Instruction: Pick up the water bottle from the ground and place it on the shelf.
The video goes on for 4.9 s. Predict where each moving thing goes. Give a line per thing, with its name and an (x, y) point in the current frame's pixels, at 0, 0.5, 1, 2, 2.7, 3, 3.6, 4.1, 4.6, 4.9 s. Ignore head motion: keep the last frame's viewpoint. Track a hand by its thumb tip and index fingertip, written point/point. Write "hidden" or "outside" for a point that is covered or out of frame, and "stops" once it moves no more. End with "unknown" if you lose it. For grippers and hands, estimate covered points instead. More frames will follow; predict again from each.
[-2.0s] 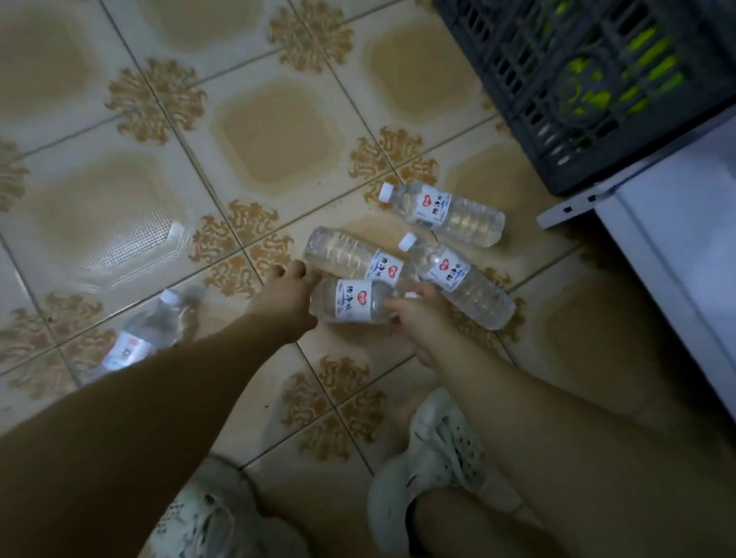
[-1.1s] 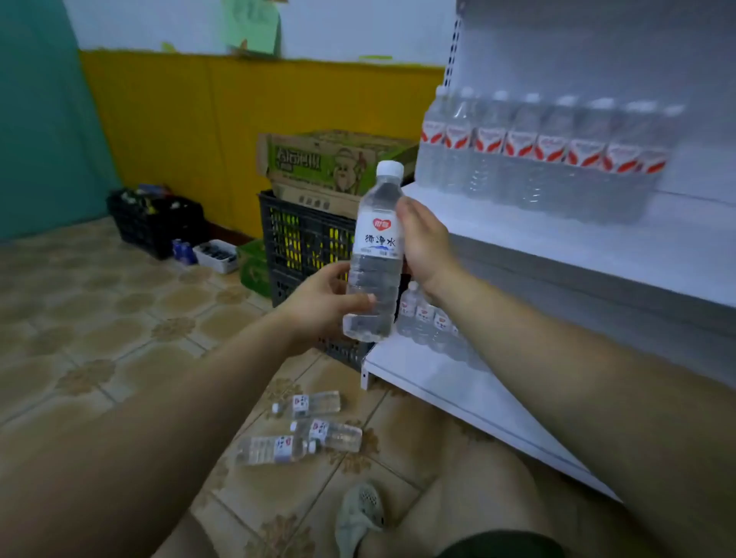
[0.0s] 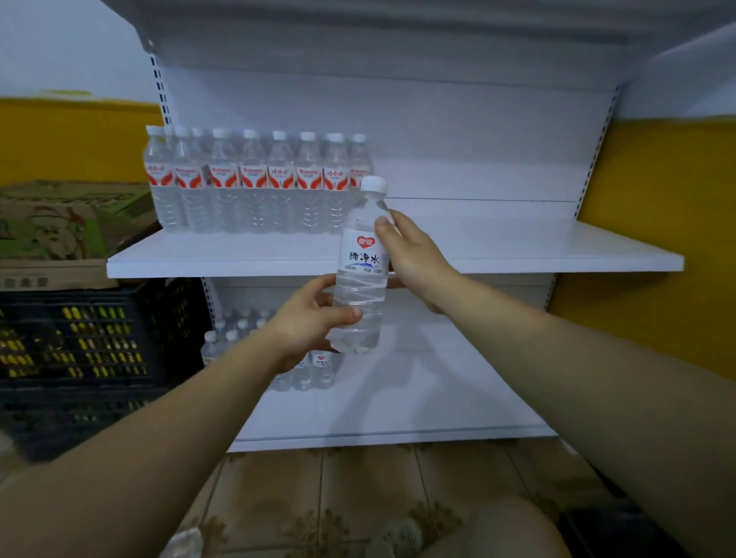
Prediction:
clear water bottle with white heart-logo label: (362, 268) (284, 349) (239, 377) (206, 373) stops
clear water bottle with white heart-logo label: (184, 543) (184, 543) (184, 543) (184, 543) (184, 543) (184, 543) outside outside (132, 437) (146, 383)
left hand: (360, 313)/(354, 281) (276, 384)/(273, 357) (218, 424)/(206, 412) (216, 429)/(207, 416) (181, 461)/(165, 439) (137, 519)/(113, 490) outside (125, 549)/outside (103, 439)/(103, 423) (114, 374)/(106, 353)
right hand: (374, 219)/(370, 210) (274, 334)/(293, 305) (229, 376)/(243, 351) (201, 377)/(213, 350) (187, 386)/(206, 358) (158, 428)/(182, 396) (143, 548)/(170, 518) outside/(153, 546) (119, 490)/(135, 457) (128, 338)/(136, 334)

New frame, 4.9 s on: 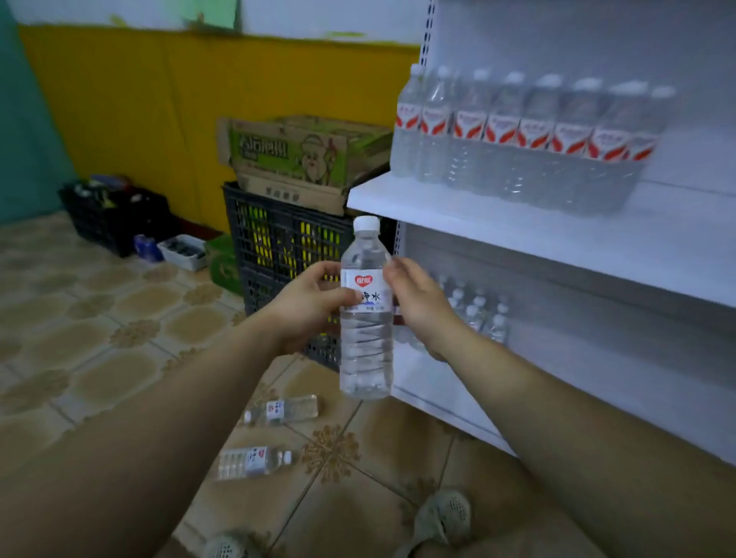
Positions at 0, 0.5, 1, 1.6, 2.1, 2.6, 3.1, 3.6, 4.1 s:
clear water bottle with white heart-logo label: (367, 311) (457, 291) (432, 349) (399, 330) (400, 319) stops
left hand: (359, 295)/(353, 274) (456, 348)/(457, 315) (423, 382)/(431, 350) (377, 368)/(371, 349) (379, 372)/(375, 352) (341, 359)/(334, 340) (216, 398)/(206, 356) (183, 454)/(172, 421) (229, 471)/(220, 451)
right hand: (378, 267)/(377, 265) (471, 226)/(473, 224) (431, 333)/(443, 311) (391, 330)/(405, 310) (394, 321)/(412, 301) (378, 308)/(397, 290) (256, 321)/(283, 288) (217, 384)/(243, 356) (255, 432)/(273, 425)

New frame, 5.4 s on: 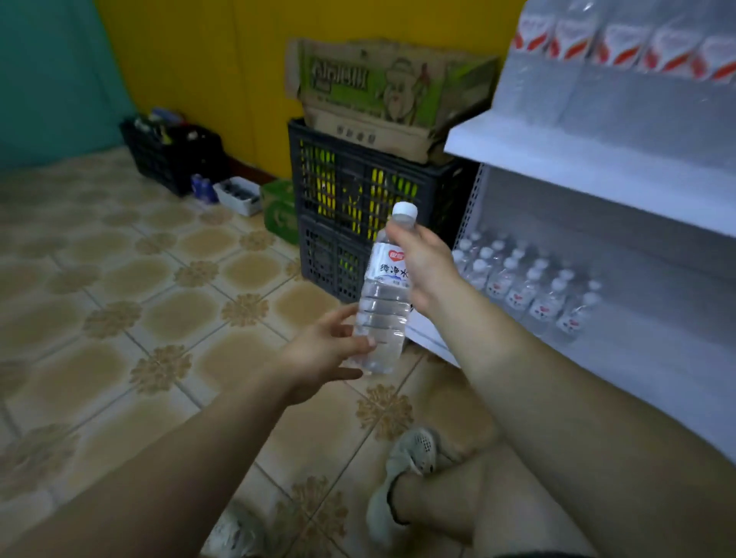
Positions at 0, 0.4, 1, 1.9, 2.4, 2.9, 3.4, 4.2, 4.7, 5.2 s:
clear water bottle with white heart-logo label: (386, 290) (516, 226) (618, 283) (494, 310) (493, 298) stops
left hand: (377, 342)/(374, 311) (513, 316)/(509, 269) (581, 330)/(580, 295) (458, 344)/(453, 320) (452, 344)/(447, 324) (453, 342)/(445, 318) (413, 356)/(398, 316) (101, 479)/(61, 403) outside outside
right hand: (383, 228)/(383, 233) (550, 161)/(535, 153) (654, 236)/(661, 224) (486, 309)/(505, 291) (486, 299)/(506, 279) (490, 293)/(510, 274) (455, 285)/(476, 258) (109, 336)/(149, 265) outside/(39, 414) (115, 488)/(150, 458)

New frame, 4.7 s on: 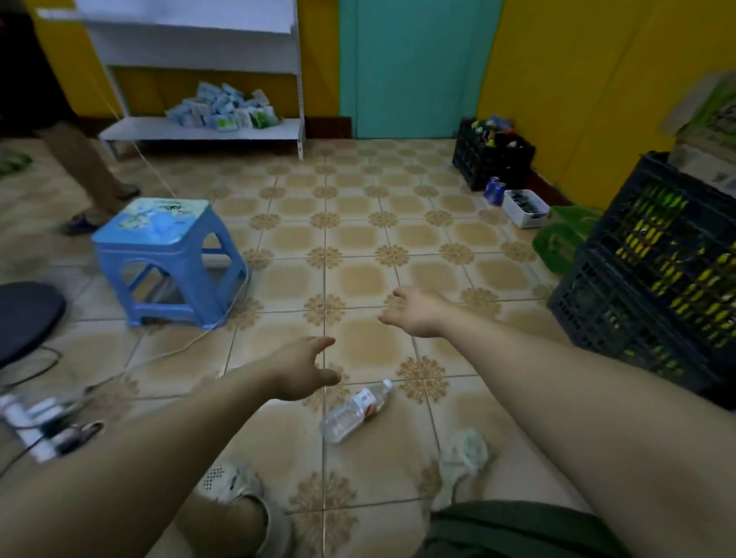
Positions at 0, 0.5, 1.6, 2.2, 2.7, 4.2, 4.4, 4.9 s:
clear water bottle with red Wahaha label: (357, 412) (357, 412) (403, 345) (643, 258) outside hidden hidden hidden
left hand: (341, 373)/(332, 333) (331, 397)/(320, 378) (395, 371)/(403, 367) (619, 324)/(622, 278) outside unknown
right hand: (372, 311)/(394, 286) (370, 357)/(388, 356) (410, 311)/(412, 313) (704, 186)/(694, 168) unknown

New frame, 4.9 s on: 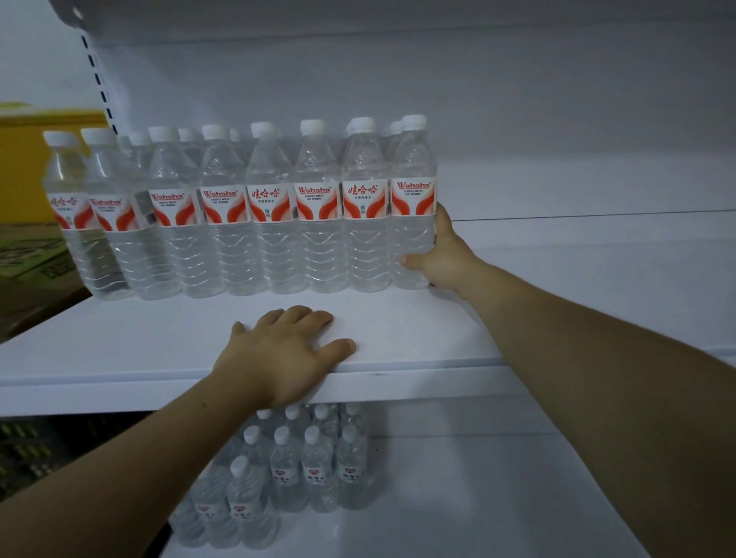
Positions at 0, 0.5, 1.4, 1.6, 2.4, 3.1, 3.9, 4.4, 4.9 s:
left hand: (347, 332)/(332, 307) (320, 370)/(305, 323) unknown
right hand: (397, 259)/(421, 209) (379, 288)/(408, 246) outside outside outside outside unknown

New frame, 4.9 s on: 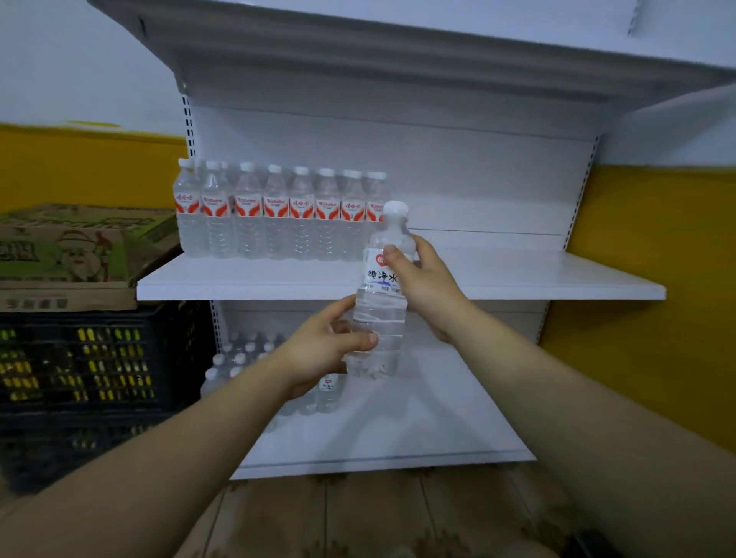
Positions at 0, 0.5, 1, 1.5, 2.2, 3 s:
clear water bottle with white heart-logo label: (383, 292) (357, 378) (297, 403) (285, 411) (282, 394) (280, 394)
left hand: (374, 342)/(374, 301) (352, 422)/(353, 382) (294, 438)/(295, 405) (284, 442)/(280, 416) (264, 462)/(256, 438) (265, 411)/(228, 405)
right hand: (383, 246)/(390, 234) (355, 343)/(361, 330) (293, 380)/(300, 367) (281, 405)/(289, 386) (279, 397)/(287, 373) (275, 397)/(290, 370)

